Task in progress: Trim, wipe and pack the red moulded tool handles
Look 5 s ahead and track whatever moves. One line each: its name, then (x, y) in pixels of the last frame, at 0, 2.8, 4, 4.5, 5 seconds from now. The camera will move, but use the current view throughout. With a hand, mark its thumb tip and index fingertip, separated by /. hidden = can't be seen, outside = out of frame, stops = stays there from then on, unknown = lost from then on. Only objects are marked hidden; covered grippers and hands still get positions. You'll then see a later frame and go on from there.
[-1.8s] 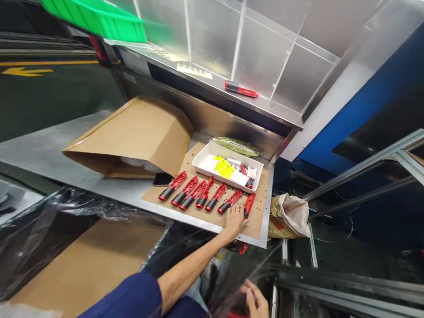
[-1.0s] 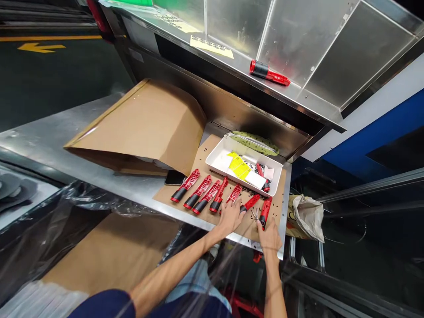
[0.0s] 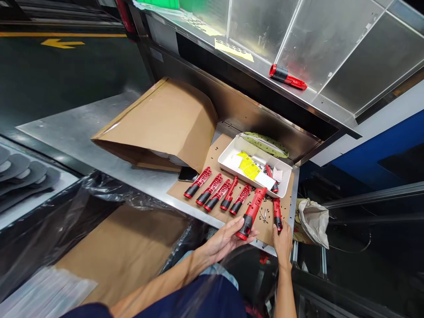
red and black tool handle: (251, 215) hidden hidden (150, 253) (150, 253)
red and black tool handle: (197, 183) (197, 183) (197, 183) (202, 181) (210, 268)
orange-handled trimming knife: hidden outside (239, 290) (235, 293) outside
right hand: (276, 225)/(282, 219) outside (242, 302)/(239, 296) (235, 302)/(232, 296) outside

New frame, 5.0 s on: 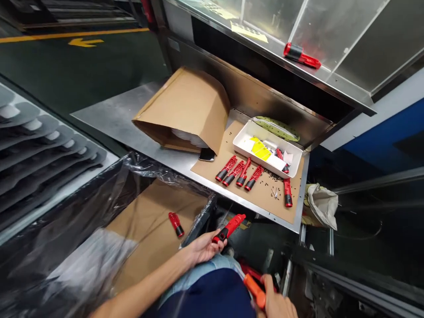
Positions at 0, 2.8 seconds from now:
red and black tool handle: (229, 229) (187, 213)
red and black tool handle: (226, 169) (232, 239)
orange-handled trimming knife: (254, 289) (259, 262)
left hand: (224, 233)/(225, 237) (239, 235)/(241, 235)
right hand: (266, 296)/(264, 281) (267, 276)/(269, 265)

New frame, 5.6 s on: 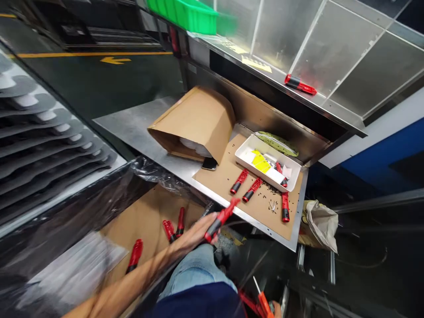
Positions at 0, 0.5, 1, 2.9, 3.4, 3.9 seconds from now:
red and black tool handle: (221, 221) (234, 249) (227, 250) (155, 248) stops
red and black tool handle: (239, 182) (239, 182) (239, 182) (239, 182) (236, 182) (234, 249)
left hand: (219, 211)/(223, 220) (240, 247)/(242, 242) (227, 249)/(225, 252) (189, 202)/(183, 193) (238, 190)/(236, 184) (240, 244)/(239, 248)

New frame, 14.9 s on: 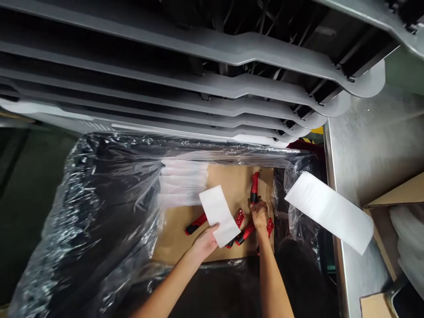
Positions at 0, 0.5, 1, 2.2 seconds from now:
red and black tool handle: (254, 188) (267, 216) (255, 242) (252, 248)
white foam sleeve: (219, 216) (232, 193) (246, 198) (251, 207)
left hand: (223, 223)/(224, 219) (237, 198)/(238, 198) (249, 201)/(246, 198) (250, 226)/(250, 222)
right hand: (251, 203)/(255, 202) (265, 233)/(261, 230) (260, 266)/(251, 261) (263, 262)/(263, 249)

